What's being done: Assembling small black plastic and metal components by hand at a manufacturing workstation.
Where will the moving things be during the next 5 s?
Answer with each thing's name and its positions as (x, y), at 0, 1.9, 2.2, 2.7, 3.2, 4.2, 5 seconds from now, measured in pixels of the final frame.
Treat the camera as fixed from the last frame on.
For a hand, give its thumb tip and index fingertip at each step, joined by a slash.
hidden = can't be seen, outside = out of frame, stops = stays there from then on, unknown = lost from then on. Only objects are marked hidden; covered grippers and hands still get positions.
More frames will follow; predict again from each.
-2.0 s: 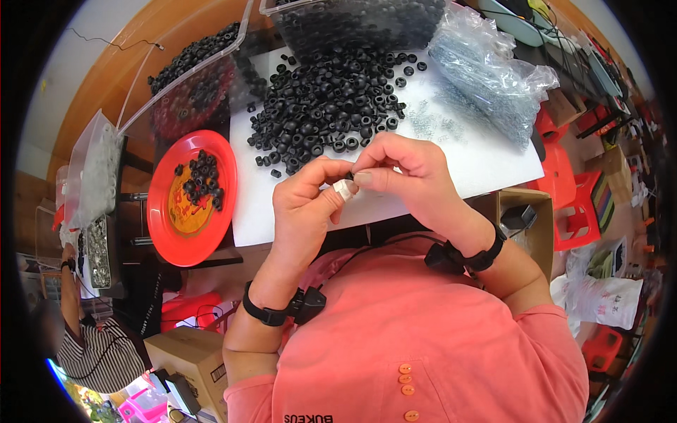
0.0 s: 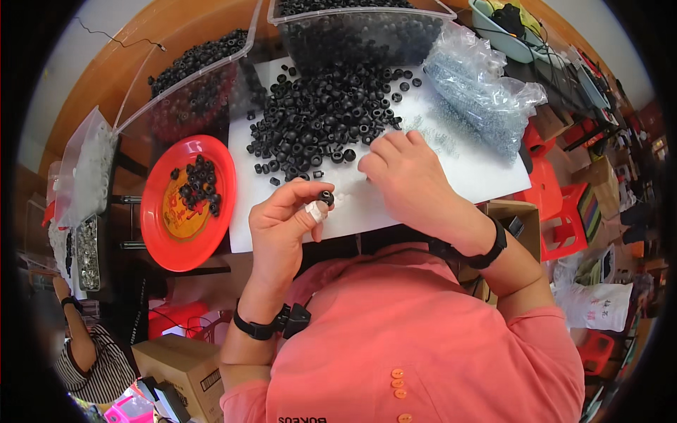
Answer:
round black plastic shell: (326, 198) (323, 141) (331, 148) (350, 187) (350, 192) (359, 188) hidden
small black plastic insert: hidden hidden hidden (361, 173) (355, 185) (363, 179) hidden
left hand: (325, 204)/(331, 187) (316, 147)/(324, 132) (323, 155)/(329, 139) (346, 193)/(348, 175) (349, 199)/(351, 183) (355, 192)/(357, 180) (324, 186)/(322, 180)
right hand: (373, 176)/(370, 169) (333, 214)/(337, 201) (335, 222)/(338, 213) (369, 175)/(368, 165) (366, 187)/(361, 182) (370, 181)/(366, 174) (339, 189)/(348, 181)

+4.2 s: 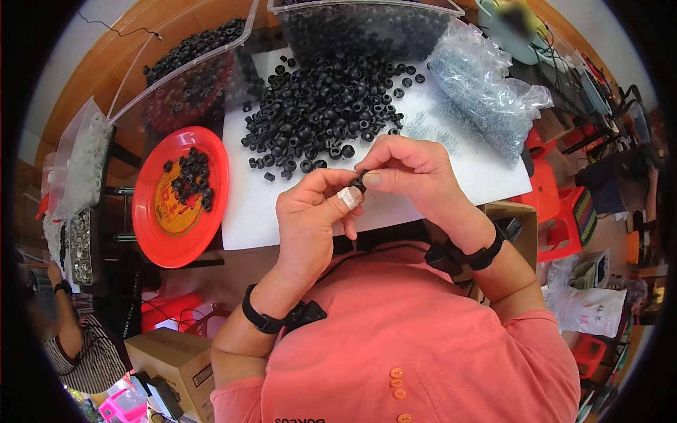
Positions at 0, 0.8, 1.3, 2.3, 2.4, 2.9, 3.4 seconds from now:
left hand: (353, 189)/(356, 176) (321, 181)/(320, 175) (323, 188)/(325, 181) (339, 182)/(344, 187) (335, 182)/(340, 190) (374, 189)/(379, 192) (340, 219)/(350, 202)
right hand: (370, 178)/(365, 170) (337, 185)/(346, 177) (326, 215)/(344, 189) (338, 190)/(358, 184) (334, 193)/(354, 187) (372, 192)/(392, 191) (347, 221)/(353, 203)

